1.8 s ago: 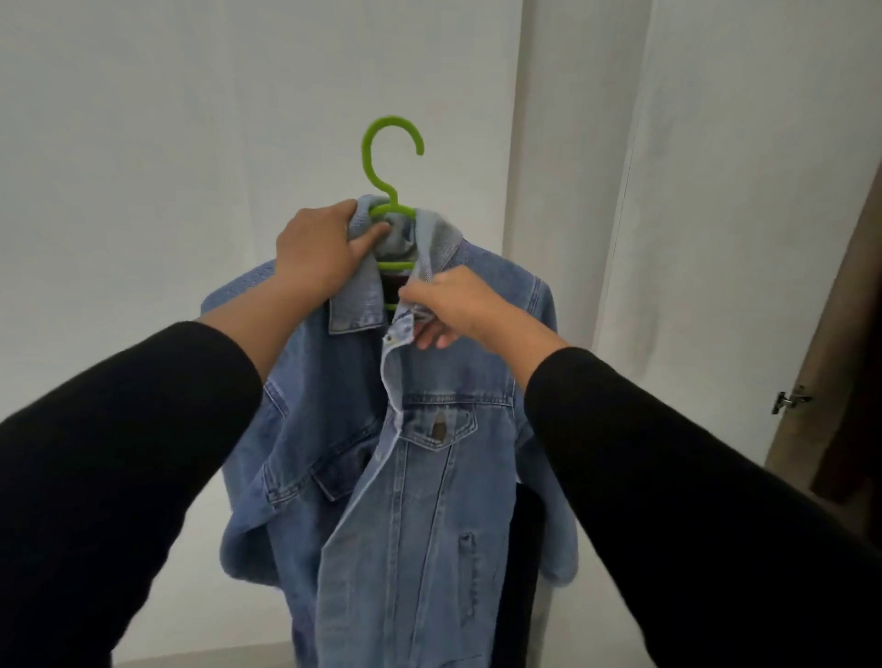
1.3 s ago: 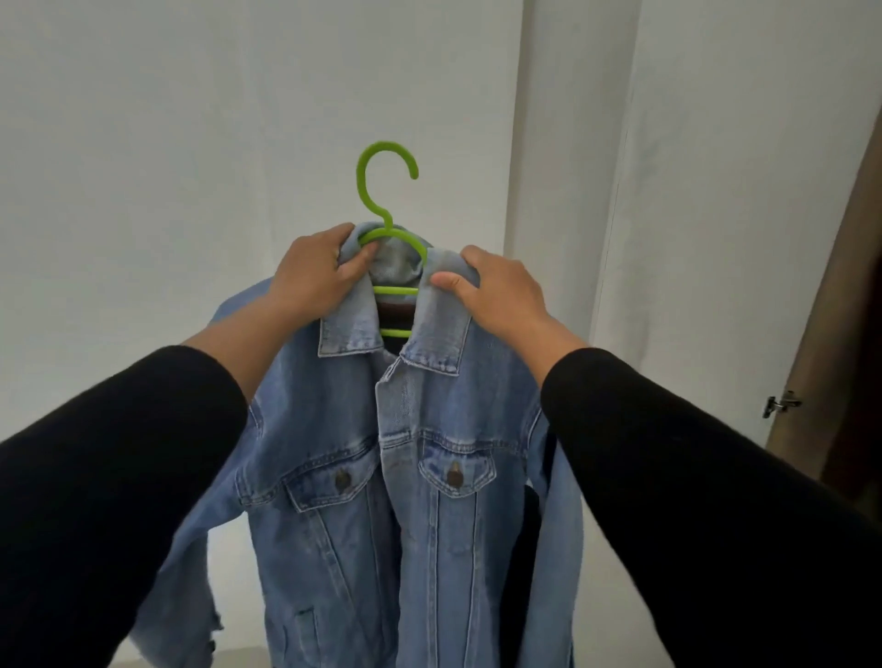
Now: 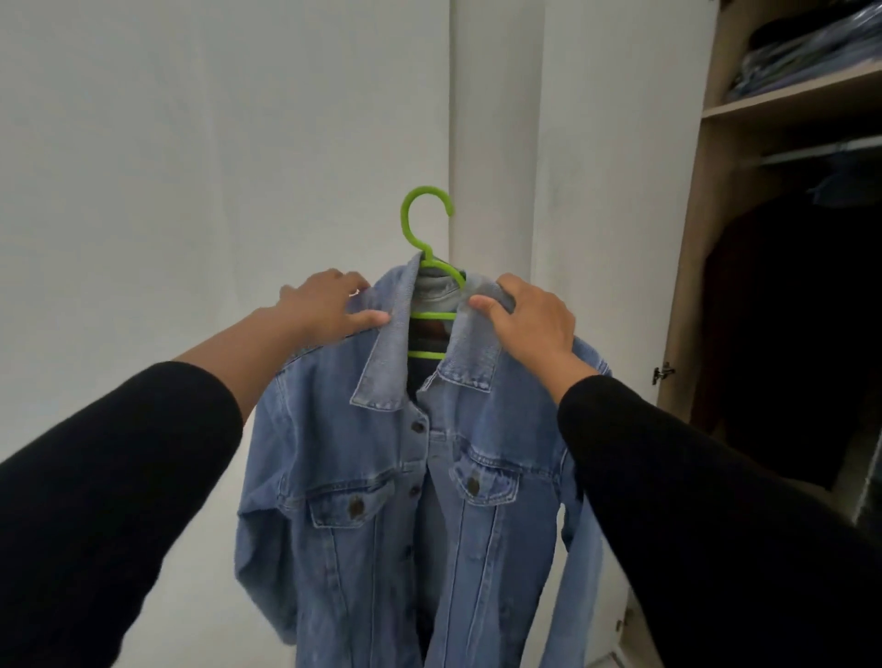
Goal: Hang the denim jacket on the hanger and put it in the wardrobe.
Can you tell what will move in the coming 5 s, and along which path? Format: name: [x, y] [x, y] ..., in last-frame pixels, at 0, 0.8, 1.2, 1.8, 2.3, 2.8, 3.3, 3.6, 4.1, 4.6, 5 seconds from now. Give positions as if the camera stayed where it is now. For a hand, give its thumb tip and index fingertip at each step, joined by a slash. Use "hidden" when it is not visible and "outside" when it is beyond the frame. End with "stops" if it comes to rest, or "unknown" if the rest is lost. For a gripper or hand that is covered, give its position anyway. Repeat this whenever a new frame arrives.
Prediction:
blue denim jacket: [420, 482] [455, 449] [477, 436] [579, 406] [642, 378] [668, 339] [732, 323] [749, 310] [782, 292] [812, 294] [815, 305]
green plastic hanger: [434, 264] [497, 226] [533, 219] [643, 213] [697, 213] [739, 196] [798, 178] [826, 165] [869, 140] outside outside
left hand: [386, 316]/[362, 296] [433, 240]/[413, 252] [468, 235]/[441, 244] [590, 224]/[566, 237] [649, 225]/[626, 233] [687, 206]/[670, 210] [750, 200]/[733, 204] [774, 195]/[763, 196] [797, 186]/[785, 194] [830, 187]/[820, 191] [832, 199]/[822, 204]
right hand: [475, 290]/[496, 302] [558, 261]/[554, 280] [579, 286]/[587, 306] [658, 265]/[667, 269] [696, 240]/[682, 240] [752, 235]/[746, 227] [766, 181]/[787, 195] [796, 177]/[803, 177] [850, 152]/[862, 152] [865, 169]/[872, 168] [878, 172]/outside

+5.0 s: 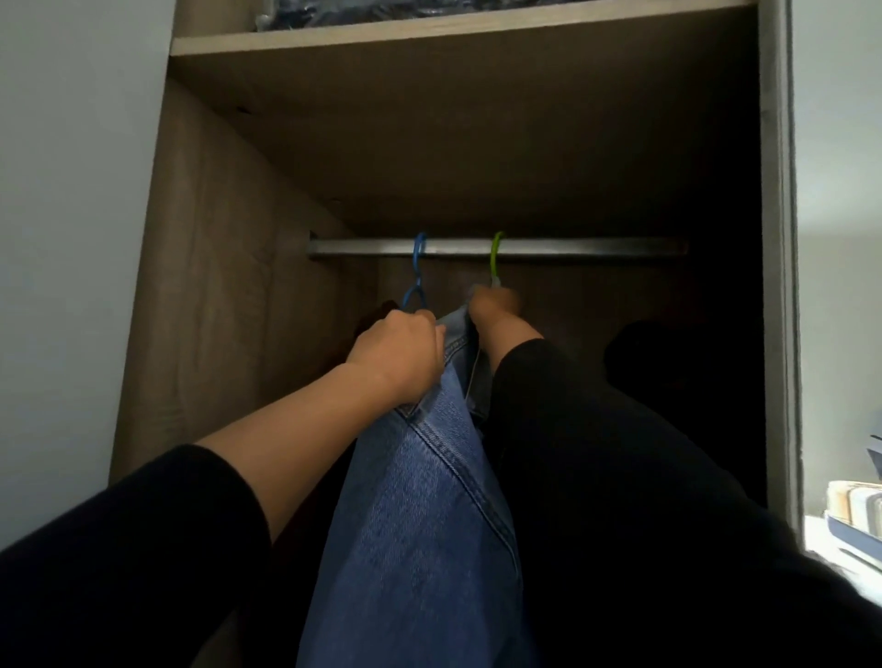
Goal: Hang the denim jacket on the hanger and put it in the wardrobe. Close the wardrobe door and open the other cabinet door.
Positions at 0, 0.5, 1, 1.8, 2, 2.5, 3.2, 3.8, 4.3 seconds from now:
blue denim jacket: [420, 510] [439, 569] outside outside outside outside outside outside hidden
white wardrobe door: [69, 275] [69, 275] [69, 275] [69, 275] hidden hidden outside [332, 545] [357, 465]
left hand: [443, 319]/[423, 328] [395, 327]/[378, 323] outside unknown
right hand: [471, 289]/[474, 298] [472, 289]/[499, 279] [316, 297]/[389, 266] unknown

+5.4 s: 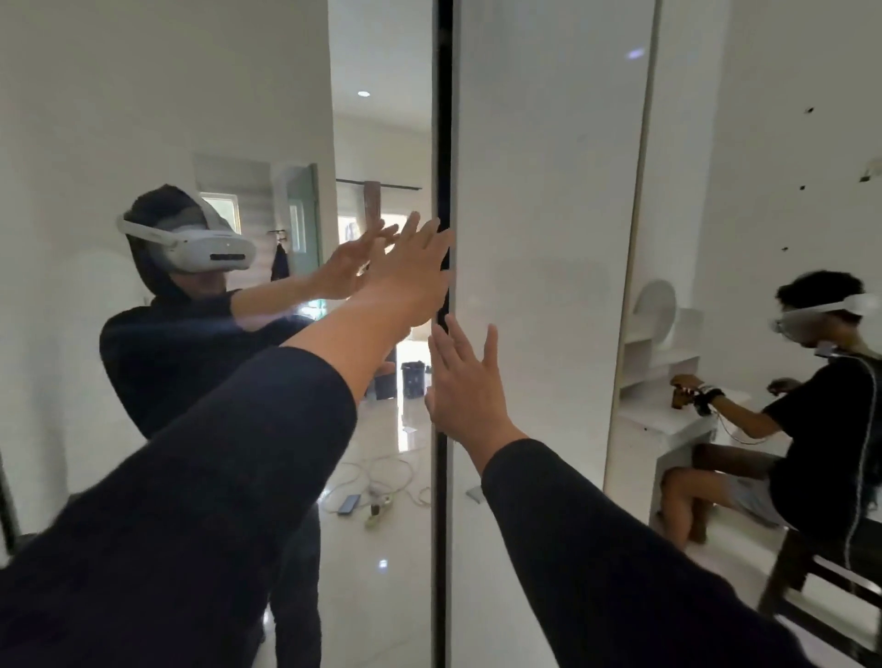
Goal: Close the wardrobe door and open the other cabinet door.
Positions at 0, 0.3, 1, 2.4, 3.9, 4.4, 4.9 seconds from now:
white cabinet door: [537, 317] [530, 317] [516, 336] [733, 327] [728, 312] [796, 344] [875, 365]
left hand: [443, 264]/[449, 220] [465, 278]/[460, 228] [512, 286]/[512, 218] outside outside [812, 272]/[805, 224] [650, 289]/[637, 230]
right hand: [422, 379]/[428, 327] [440, 385]/[435, 339] [493, 400]/[493, 360] outside [862, 406]/outside [783, 380]/[797, 324] [633, 409]/[640, 342]

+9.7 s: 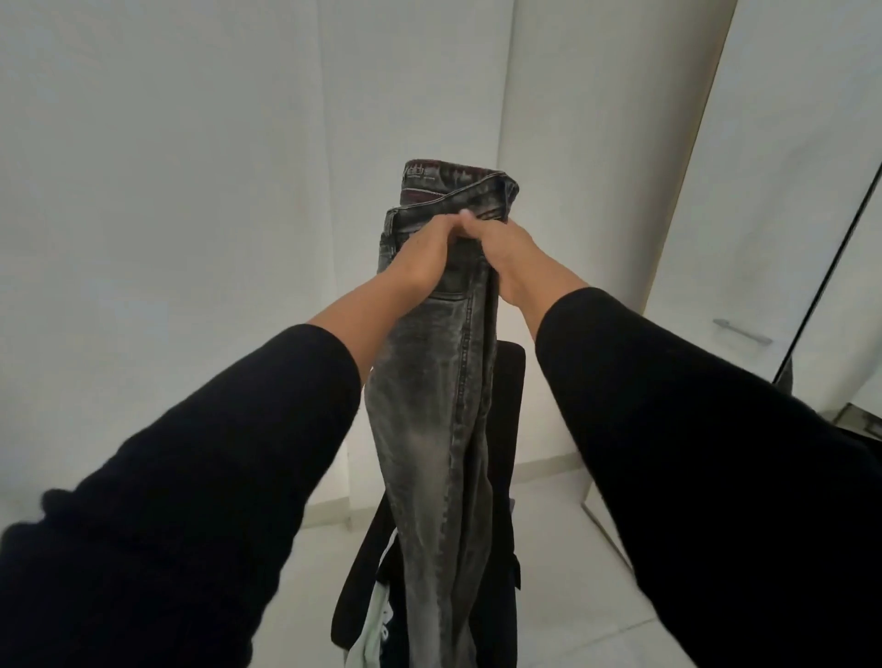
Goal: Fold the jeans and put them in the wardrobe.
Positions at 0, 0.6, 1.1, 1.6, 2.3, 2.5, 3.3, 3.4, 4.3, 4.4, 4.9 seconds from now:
dark gray jeans: [434, 399] [423, 389] [409, 376] [387, 405] [391, 400] [391, 400] [404, 432] [393, 434] [402, 424] [401, 430] [395, 404]
left hand: [454, 217]/[489, 232] [378, 319]/[371, 361] [392, 360]/[378, 362] [367, 295]/[388, 313] [366, 249]/[346, 238] [329, 249]/[305, 246] [379, 288]/[400, 314] [389, 262]/[402, 296] [374, 254]/[370, 278] [395, 276]/[383, 292] [371, 262]/[349, 258]
right hand: [452, 198]/[457, 221] [476, 184]/[474, 190] [508, 173]/[503, 179] [494, 205]/[511, 253] [431, 335]/[446, 344] [448, 295]/[452, 309] [450, 255]/[447, 276] [445, 301]/[440, 315] [444, 269]/[481, 266] [450, 279]/[485, 270] [453, 295]/[479, 261]

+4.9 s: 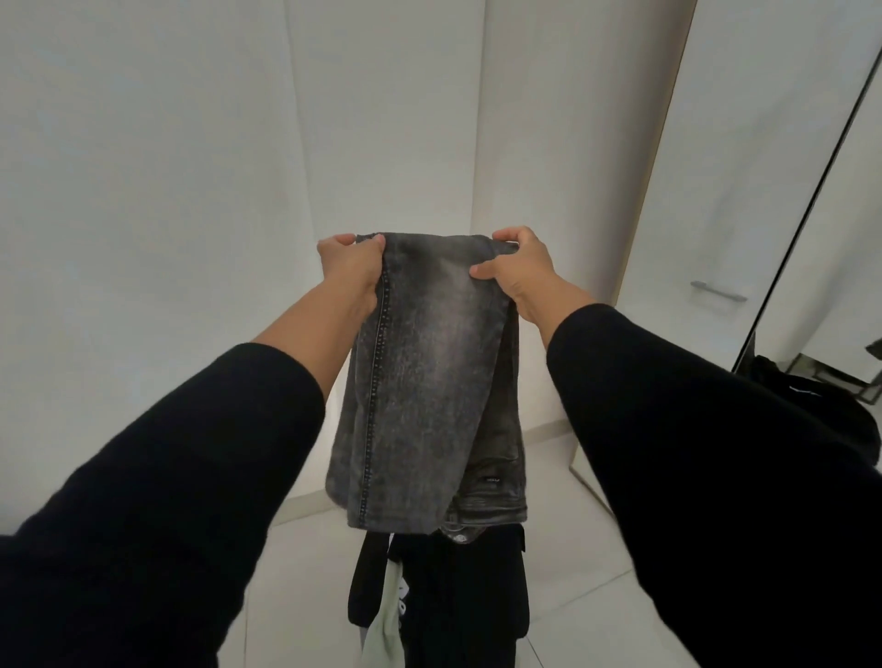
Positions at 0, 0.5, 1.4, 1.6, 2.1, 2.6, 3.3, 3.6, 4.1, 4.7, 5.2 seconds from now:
dark gray jeans: [431, 383] [455, 377] [431, 341] [426, 354] [447, 456] [458, 395] [440, 431] [444, 453] [444, 458] [434, 509] [430, 529]
left hand: [382, 241]/[356, 237] [384, 237]/[362, 206] [348, 192]/[354, 158] [359, 176]/[363, 160] [403, 307]/[402, 299] [423, 326]/[427, 323] [412, 329]/[411, 324] [421, 364]/[424, 363] [423, 394]/[426, 392] [407, 525]/[410, 517] [424, 588]/[408, 585]
right hand: [470, 270]/[491, 235] [481, 216]/[502, 197] [489, 183]/[506, 170] [498, 187]/[514, 175] [489, 316]/[503, 306] [485, 328]/[487, 327] [476, 341]/[477, 339] [475, 369]/[478, 369] [474, 397]/[473, 394] [466, 532]/[468, 526] [452, 597]/[457, 586]

